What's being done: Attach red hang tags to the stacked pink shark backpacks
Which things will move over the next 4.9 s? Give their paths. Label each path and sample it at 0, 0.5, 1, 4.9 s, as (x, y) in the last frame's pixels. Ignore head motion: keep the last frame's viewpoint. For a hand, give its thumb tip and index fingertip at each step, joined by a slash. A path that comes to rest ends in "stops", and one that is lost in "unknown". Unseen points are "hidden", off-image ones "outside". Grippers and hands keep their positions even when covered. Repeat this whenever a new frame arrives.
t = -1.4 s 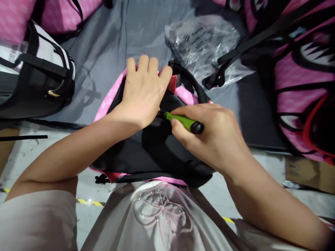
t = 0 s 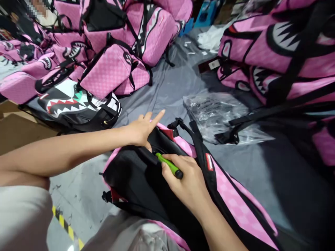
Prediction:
pink shark backpack with black back panel: (175, 195) (172, 199) (172, 203) (157, 181)
left hand: (148, 151)/(163, 113) (145, 145)/(165, 120) (143, 142)/(158, 119) unknown

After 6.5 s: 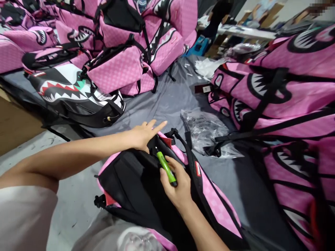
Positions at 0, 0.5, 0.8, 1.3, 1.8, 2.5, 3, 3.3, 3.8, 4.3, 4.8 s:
pink shark backpack with black back panel: (160, 195) (160, 198) (161, 197) (161, 199) (159, 193) (162, 200) (155, 195) (152, 195) (143, 179) (149, 177) (147, 176)
green lighter: (166, 168) (160, 163) (162, 163) (161, 161) (161, 159) (161, 159) (160, 158) (158, 156) (202, 157) (268, 173) hidden
left hand: (146, 153)/(167, 123) (144, 152)/(167, 127) (145, 148)/(166, 127) (146, 150)/(168, 127) (145, 145)/(166, 128) (146, 143)/(164, 129) (145, 141)/(164, 129) (144, 141)/(163, 128) (147, 140)/(162, 128) stops
right hand: (163, 172)/(163, 160) (158, 163)/(154, 158) (160, 164)/(156, 157) (158, 161)/(154, 155) (157, 158)/(152, 154) (155, 155)/(152, 151) (156, 156)/(152, 150) (156, 155)/(152, 151) (200, 154)/(193, 147) (238, 159)/(235, 157) (222, 154)/(218, 152)

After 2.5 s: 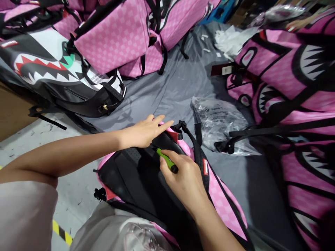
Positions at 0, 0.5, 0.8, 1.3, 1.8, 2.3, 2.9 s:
pink shark backpack with black back panel: (162, 192) (156, 187) (153, 186) (143, 170) (149, 168) (147, 167) (149, 173)
green lighter: (167, 160) (166, 160) (163, 156) (226, 166) (291, 174) hidden hidden
right hand: (160, 156)/(156, 150) (160, 156)/(156, 149) (161, 155)/(156, 149) (223, 162)/(214, 152) (256, 157)/(251, 154) (237, 150)/(231, 146) (245, 151)/(237, 149)

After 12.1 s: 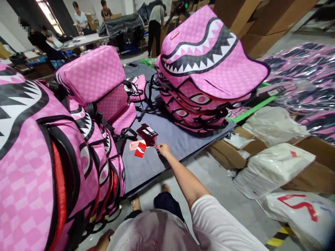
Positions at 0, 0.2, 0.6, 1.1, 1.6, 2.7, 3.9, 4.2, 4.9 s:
green lighter: hidden hidden (170, 143) (180, 140) (182, 135) (185, 125) stops
dark red hang tag with white label: (147, 136) (147, 136) (148, 139) (153, 153) (159, 140) (186, 144) (185, 130) (178, 122) (179, 127)
right hand: (158, 148)/(157, 149) (160, 149)/(159, 151) (165, 147)/(165, 149) (163, 141)/(161, 142) (180, 137)/(176, 132) unknown

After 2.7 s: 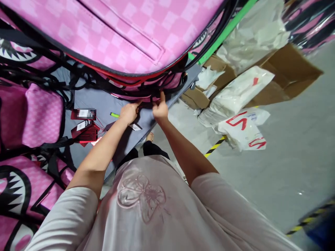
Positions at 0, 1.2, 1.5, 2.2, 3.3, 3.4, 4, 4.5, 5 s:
dark red hang tag with white label: (134, 127) (129, 108) (114, 101) (122, 105) hidden hidden (150, 112) (153, 112) (154, 115)
left hand: (135, 109)/(141, 100) (136, 94)/(142, 89) (138, 100)/(144, 96) (138, 104)/(142, 96) (145, 100)/(149, 99) (146, 101)/(149, 100) (152, 103)/(152, 103) (145, 107)/(147, 104) (151, 108)/(156, 106)

